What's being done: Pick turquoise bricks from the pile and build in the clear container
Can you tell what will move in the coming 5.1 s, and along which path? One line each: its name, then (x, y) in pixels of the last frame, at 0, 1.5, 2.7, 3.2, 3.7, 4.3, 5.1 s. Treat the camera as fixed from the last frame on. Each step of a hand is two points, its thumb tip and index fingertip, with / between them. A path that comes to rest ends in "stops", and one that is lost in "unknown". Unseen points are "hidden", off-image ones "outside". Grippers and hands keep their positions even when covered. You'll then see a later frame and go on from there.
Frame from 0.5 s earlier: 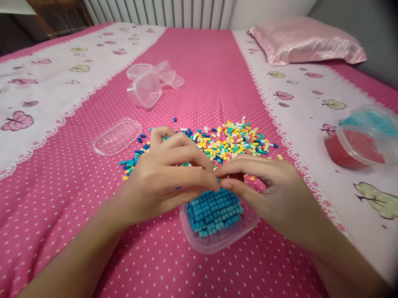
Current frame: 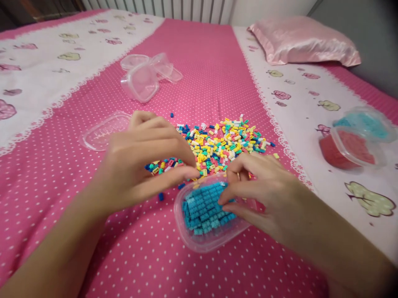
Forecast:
small turquoise brick: hidden hidden (215, 190) (229, 201) (227, 203) (228, 204) hidden
left hand: (203, 175)/(193, 172) (165, 156)/(167, 163) (219, 192)/(214, 189) (207, 172)/(196, 171) (209, 178)/(201, 176) (185, 150)/(180, 151) (170, 159)/(171, 165)
right hand: (222, 198)/(224, 207) (226, 195)/(222, 212) (222, 187)/(220, 194) (243, 201)/(239, 210) (238, 200)/(238, 213) (238, 200)/(234, 211) (240, 195)/(236, 208)

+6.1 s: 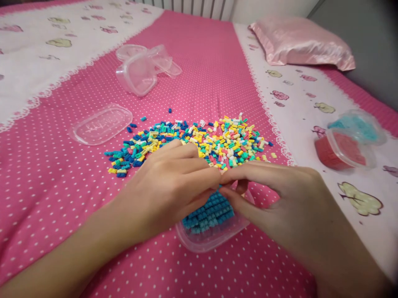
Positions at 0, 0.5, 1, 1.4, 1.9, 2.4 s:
small turquoise brick: (220, 186) (236, 200) (233, 203) (234, 203) (232, 204) hidden
left hand: (218, 181)/(210, 194) (233, 250)/(217, 215) (221, 239)/(207, 217) (218, 240)/(203, 216) (219, 238)/(203, 215) (216, 241)/(204, 217)
right hand: (231, 186)/(219, 188) (251, 193)/(250, 202) (244, 197)/(244, 210) (241, 193)/(241, 208) (248, 197)/(240, 207) (245, 192)/(243, 198)

